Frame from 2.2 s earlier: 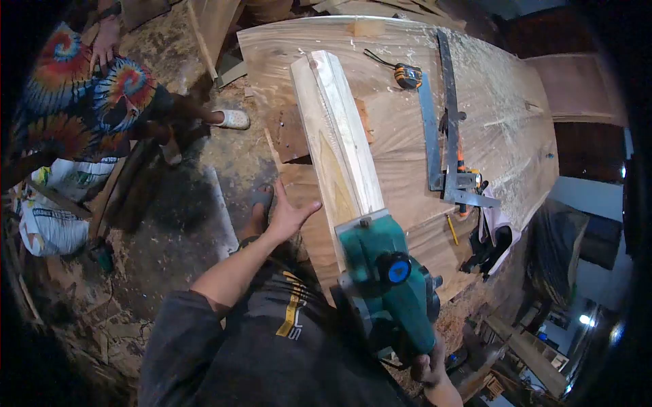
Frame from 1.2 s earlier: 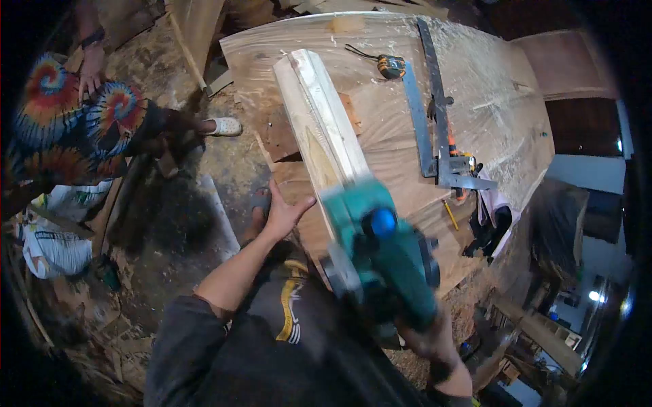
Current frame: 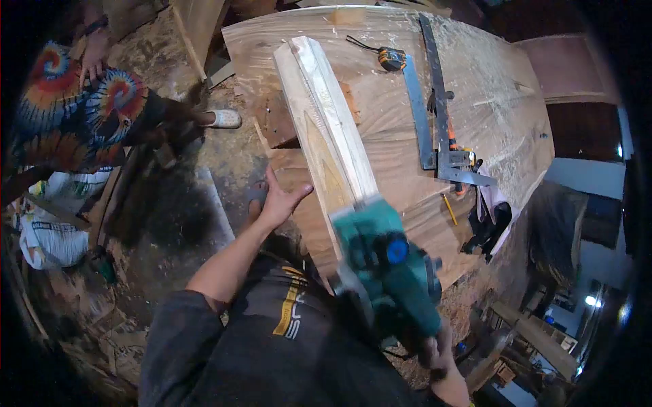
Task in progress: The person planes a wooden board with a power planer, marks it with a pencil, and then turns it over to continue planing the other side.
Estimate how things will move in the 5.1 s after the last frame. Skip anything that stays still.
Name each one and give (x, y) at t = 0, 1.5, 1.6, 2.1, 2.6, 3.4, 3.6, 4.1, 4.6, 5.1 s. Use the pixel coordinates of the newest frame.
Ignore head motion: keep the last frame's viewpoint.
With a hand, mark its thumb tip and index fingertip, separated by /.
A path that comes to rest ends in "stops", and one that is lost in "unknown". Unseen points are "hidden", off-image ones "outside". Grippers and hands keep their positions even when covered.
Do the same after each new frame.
green electric power planer: (387, 273) (372, 232) (356, 185) (309, 74) (373, 230) (389, 266) (396, 315) (352, 187) (320, 98) (371, 229)
left hand: (310, 189)/(273, 164) (310, 189)/(274, 163) (310, 191)/(276, 163) (309, 190)/(273, 167) (309, 189)/(270, 163) (385, 232)/(383, 195) (411, 304)/(412, 280) (274, 139)/(261, 130) (313, 186)/(267, 158) (310, 185)/(265, 162)
right hand: (415, 338)/(417, 307) (411, 300)/(409, 271) (400, 236)/(398, 210) (332, 36)/(327, 66) (410, 299)/(407, 269) (400, 310)/(403, 284) (404, 358)/(409, 339) (373, 238)/(378, 204) (347, 51)/(339, 82) (414, 289)/(412, 257)

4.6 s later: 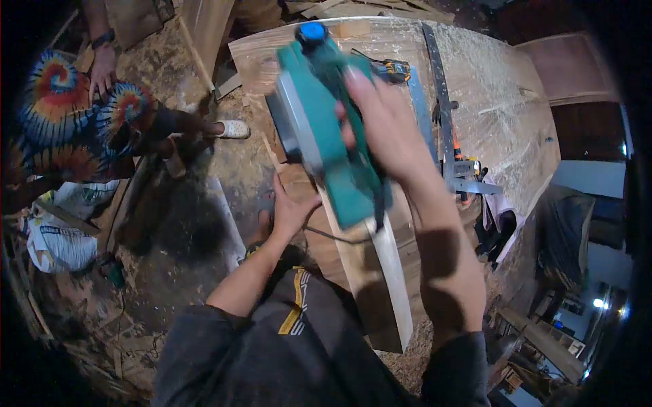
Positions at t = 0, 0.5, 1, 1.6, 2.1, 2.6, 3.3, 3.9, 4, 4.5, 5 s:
green electric power planer: (326, 122) (376, 243) (311, 90) (385, 275) (309, 80) (391, 286) (305, 82) (382, 262) (371, 236) (312, 78) (430, 362)
left hand: (321, 200)/(277, 172) (319, 198)/(274, 176) (319, 199)/(274, 177) (320, 199)/(276, 178) (318, 197)/(274, 173) (318, 197)/(277, 175) (318, 199)/(274, 177) (317, 198)/(274, 176) (317, 197)/(273, 176) (282, 180)/(267, 169) (379, 390)/(377, 374)
right hand: (350, 77)/(343, 105) (415, 299)/(414, 269) (322, 21)/(317, 55) (421, 338)/(415, 309) (316, 11)/(317, 47) (422, 341)/(419, 312) (313, 15)/(316, 53) (417, 328)/(414, 295) (410, 299)/(408, 266) (305, 42)/(315, 53) (421, 394)/(431, 375)

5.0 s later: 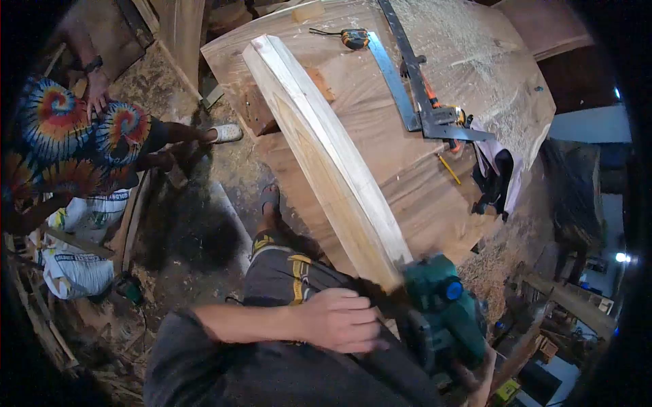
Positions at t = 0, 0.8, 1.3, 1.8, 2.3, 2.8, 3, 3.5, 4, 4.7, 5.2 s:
green electric power planer: (440, 315) (393, 265) (303, 128) (264, 65) (377, 231) (242, 45) (243, 41) (345, 178) (247, 44) (356, 192) (253, 43)
left hand: (376, 349)/(370, 328) (394, 218)/(377, 203) (261, 142)/(263, 146) (262, 143)/(263, 144) (263, 141)/(259, 144) (261, 141)/(258, 142) (262, 142)/(258, 143) (262, 144)/(256, 145) (262, 143)/(260, 145) stops
right hand: (436, 356)/(444, 331) (408, 312)/(412, 288) (328, 157)/(328, 131) (259, 15)/(266, 40) (422, 296)/(409, 273) (254, 3)/(260, 32) outside/(255, 24) (399, 234)/(388, 217) (237, 14)/(252, 24) (388, 260)/(389, 227) (237, 2)/(251, 24)

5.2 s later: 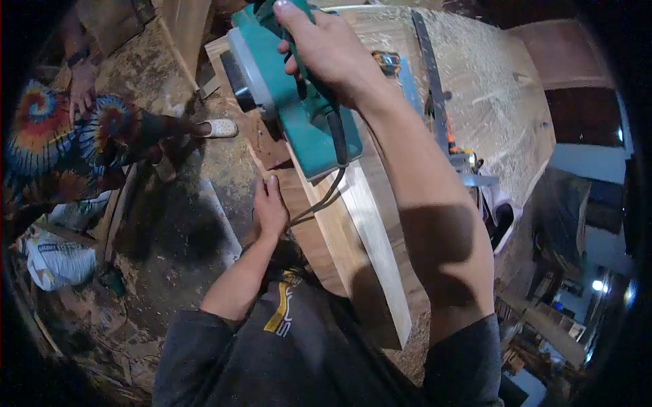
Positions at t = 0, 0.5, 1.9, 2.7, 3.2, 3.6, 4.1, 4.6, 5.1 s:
green electric power planer: (290, 86) (409, 340) (313, 173) (363, 253) (283, 81) (400, 314) (416, 355) (391, 308) (300, 145)
left hand: (272, 178)/(270, 176) (274, 177)/(273, 176) (270, 180)/(267, 175) (271, 179)/(263, 173) (273, 178)/(266, 174) (272, 179)/(272, 175) (307, 231)/(304, 226) (408, 293)/(394, 271) (246, 153)/(249, 159)
right hand: (277, 18)/(289, 51) (426, 387)/(435, 366) (338, 201)/(344, 167) (408, 322)/(403, 292) (284, 14)/(288, 42) (420, 369)/(428, 344) (420, 394)/(429, 380) (400, 353)/(406, 332) (330, 156)/(327, 121)

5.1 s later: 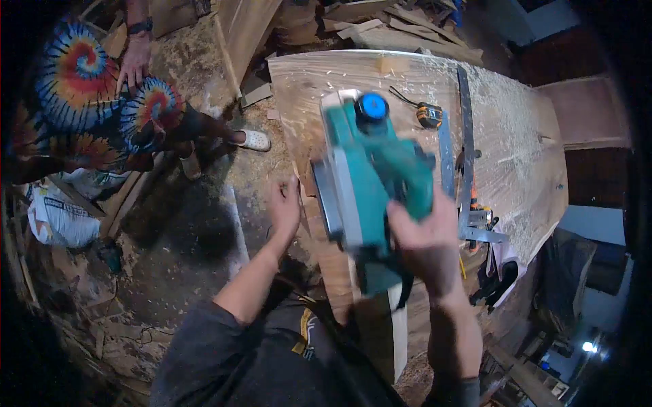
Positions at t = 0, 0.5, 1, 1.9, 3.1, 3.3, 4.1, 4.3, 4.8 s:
green electric power planer: (370, 188) (378, 222) (344, 113) (355, 112) (354, 111) (366, 154) outside outside (443, 349)
left hand: (293, 176)/(292, 181) (301, 184)/(300, 186) (300, 185)/(299, 186) (301, 184)/(303, 186) (301, 183)/(306, 187) (300, 184)/(306, 188) (378, 323)/(396, 304) (374, 296)/(396, 280) (363, 310)/(393, 300)
right hand: (394, 204)/(395, 173) (415, 241)/(404, 230) (369, 75)/(364, 99) (375, 58)/(369, 86) (373, 57)/(375, 83) (398, 137)/(391, 144) outside outside (452, 364)/(454, 358)

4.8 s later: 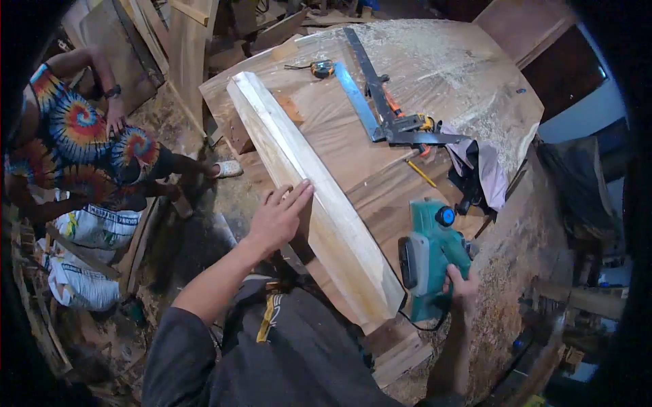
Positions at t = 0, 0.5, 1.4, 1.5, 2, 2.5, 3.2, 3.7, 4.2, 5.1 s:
green electric power planer: (433, 256) (425, 214) (422, 219) stops
left hand: (295, 216)/(311, 190) (315, 217)/(293, 177) (288, 181)/(289, 163) (279, 165)/(280, 147) (235, 111)/(233, 92) (222, 89)/(223, 92) (208, 95)/(221, 101) (208, 91)/(223, 103) (207, 93)/(223, 105) (313, 218)/(309, 176)
right hand: (452, 268)/(452, 262) (444, 217)/(444, 220) (447, 228)/(467, 219) (431, 240)/(450, 226) (290, 211)/(309, 173) (295, 220)/(317, 183) (295, 218)/(323, 191) (295, 203)/(324, 180) (317, 231)/(339, 208) (333, 257)/(344, 218)

